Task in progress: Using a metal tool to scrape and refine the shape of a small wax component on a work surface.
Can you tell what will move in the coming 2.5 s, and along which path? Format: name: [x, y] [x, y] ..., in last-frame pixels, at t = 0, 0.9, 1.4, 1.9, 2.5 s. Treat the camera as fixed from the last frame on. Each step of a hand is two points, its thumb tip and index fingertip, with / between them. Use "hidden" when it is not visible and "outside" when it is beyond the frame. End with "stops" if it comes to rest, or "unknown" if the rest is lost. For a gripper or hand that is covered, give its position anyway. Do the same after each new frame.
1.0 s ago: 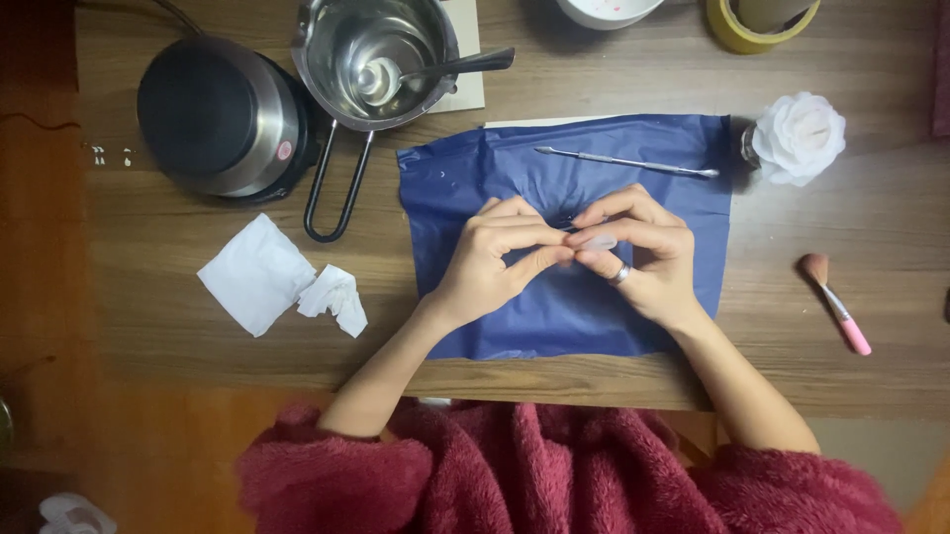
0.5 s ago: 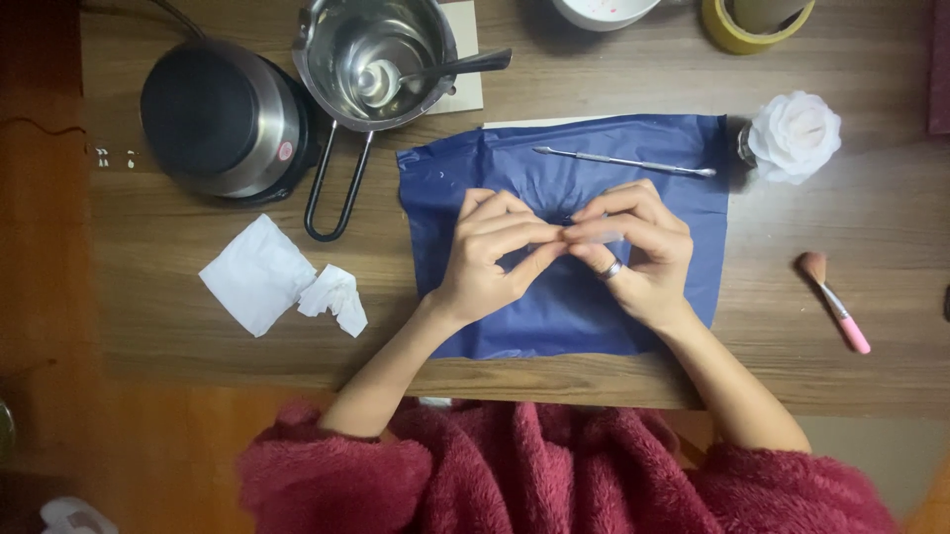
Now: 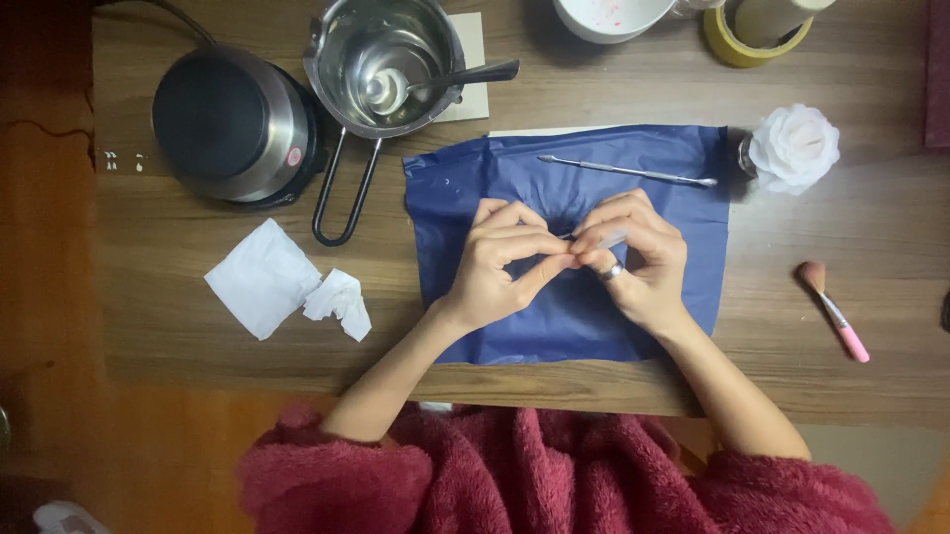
small translucent pale pink wax petal: [598, 243] [607, 254] [600, 255] [594, 254] [590, 276]
left hand: [568, 254]/[572, 257] [581, 263]/[582, 258] [580, 263]/[583, 255] [580, 258]/[584, 247] [583, 273]/[581, 266]
right hand: [576, 254]/[574, 250] [585, 266]/[589, 248] [599, 278]/[607, 227] [603, 266]/[609, 242] [586, 286]/[587, 263]

